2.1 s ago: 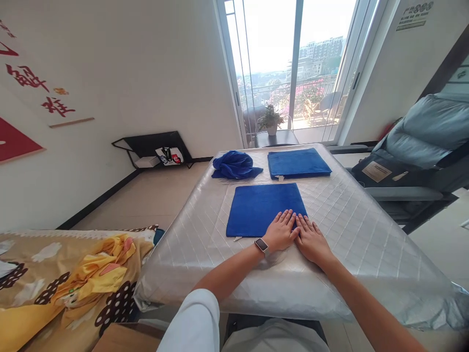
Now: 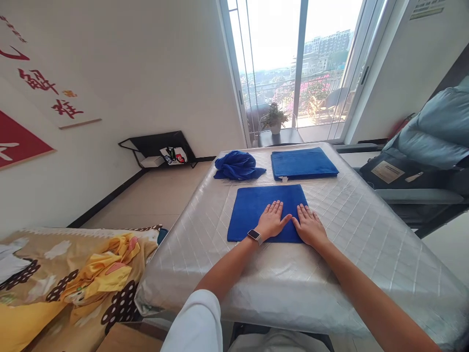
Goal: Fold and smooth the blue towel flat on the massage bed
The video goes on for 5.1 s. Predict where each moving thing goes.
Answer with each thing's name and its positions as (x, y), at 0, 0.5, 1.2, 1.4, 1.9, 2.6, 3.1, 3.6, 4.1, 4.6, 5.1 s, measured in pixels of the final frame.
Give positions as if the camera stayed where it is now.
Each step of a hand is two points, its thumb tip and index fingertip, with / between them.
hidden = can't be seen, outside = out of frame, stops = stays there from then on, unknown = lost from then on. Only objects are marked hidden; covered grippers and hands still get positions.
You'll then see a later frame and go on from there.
left hand: (289, 217)/(282, 204) (251, 216)/(242, 206) (251, 215)/(242, 206) (251, 215)/(242, 206) (246, 212)/(238, 206) (282, 204)/(276, 195) (255, 203)/(247, 196) (255, 203)/(248, 196) (255, 203)/(247, 196) (255, 203)/(245, 196) (293, 194)/(287, 189)
right hand: (294, 220)/(297, 208) (293, 219)/(298, 208) (291, 203)/(295, 194) stops

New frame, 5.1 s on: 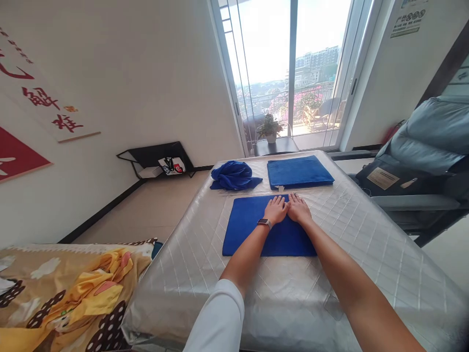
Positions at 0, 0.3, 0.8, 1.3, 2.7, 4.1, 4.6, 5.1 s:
left hand: (289, 202)/(283, 197) (254, 201)/(247, 197) unknown

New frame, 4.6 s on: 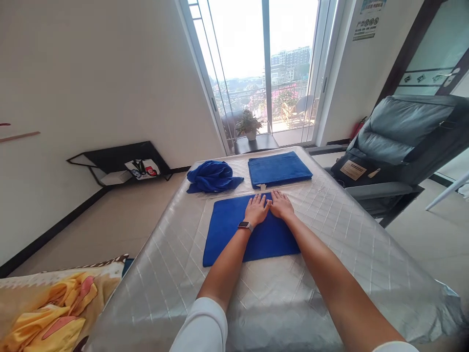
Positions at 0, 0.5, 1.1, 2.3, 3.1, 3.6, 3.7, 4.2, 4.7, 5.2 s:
left hand: (270, 202)/(265, 195) (228, 203)/(221, 199) (229, 203)/(222, 199) (231, 206)/(223, 200) (231, 206)/(224, 200) (277, 208)/(273, 199) (278, 209)/(274, 201) (227, 226)/(218, 217) (226, 227)/(217, 218) (229, 225)/(223, 214)

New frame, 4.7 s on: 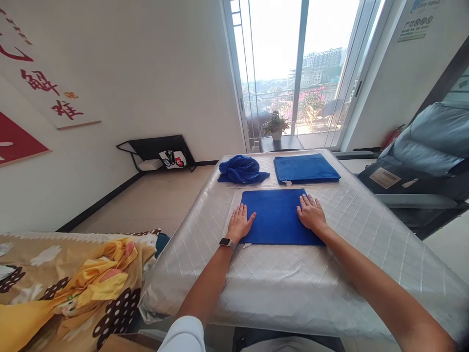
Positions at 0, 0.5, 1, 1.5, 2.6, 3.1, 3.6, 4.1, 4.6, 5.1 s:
left hand: (255, 214)/(245, 206) (259, 212)/(252, 202) (301, 227)/(294, 214) (258, 238)/(254, 223) (268, 235)/(263, 220) (261, 238)/(254, 222) (288, 230)/(279, 215) (282, 220)/(274, 209) (256, 221)/(246, 211) (255, 220)/(245, 211)
right hand: (298, 208)/(300, 198) (300, 232)/(302, 218) (300, 233)/(301, 218) (300, 232)/(302, 218) (306, 244)/(307, 228) (304, 235)/(306, 221) (301, 228)/(304, 215) (300, 228)/(304, 215) (301, 229)/(304, 216) (297, 209)/(301, 200)

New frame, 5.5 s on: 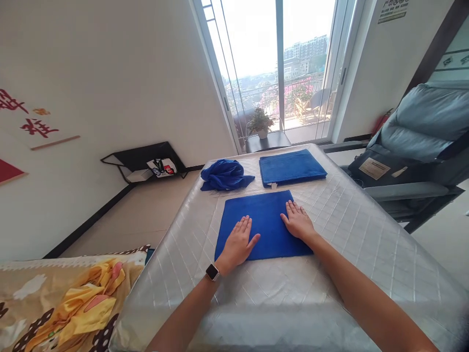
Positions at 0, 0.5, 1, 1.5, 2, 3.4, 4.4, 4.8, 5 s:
left hand: (258, 233)/(251, 218) (287, 213)/(282, 203) (240, 213)/(232, 206) (241, 213)/(232, 206) (277, 200)/(270, 194) (240, 202)/(233, 196) (242, 203)/(236, 197) (243, 201)/(235, 197) (256, 198)/(248, 193)
right hand: (282, 214)/(287, 203) (286, 215)/(286, 203) (285, 214)/(287, 203) (281, 199)/(285, 190) stops

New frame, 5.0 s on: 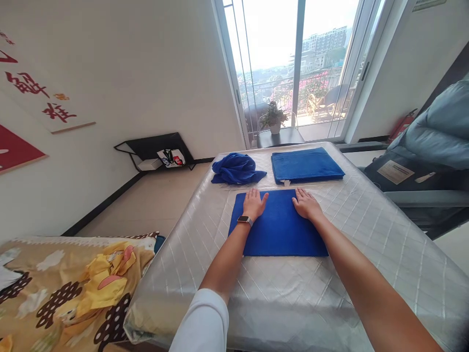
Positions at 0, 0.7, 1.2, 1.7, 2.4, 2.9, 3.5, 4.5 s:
left hand: (269, 195)/(260, 189) (255, 198)/(247, 193) unknown

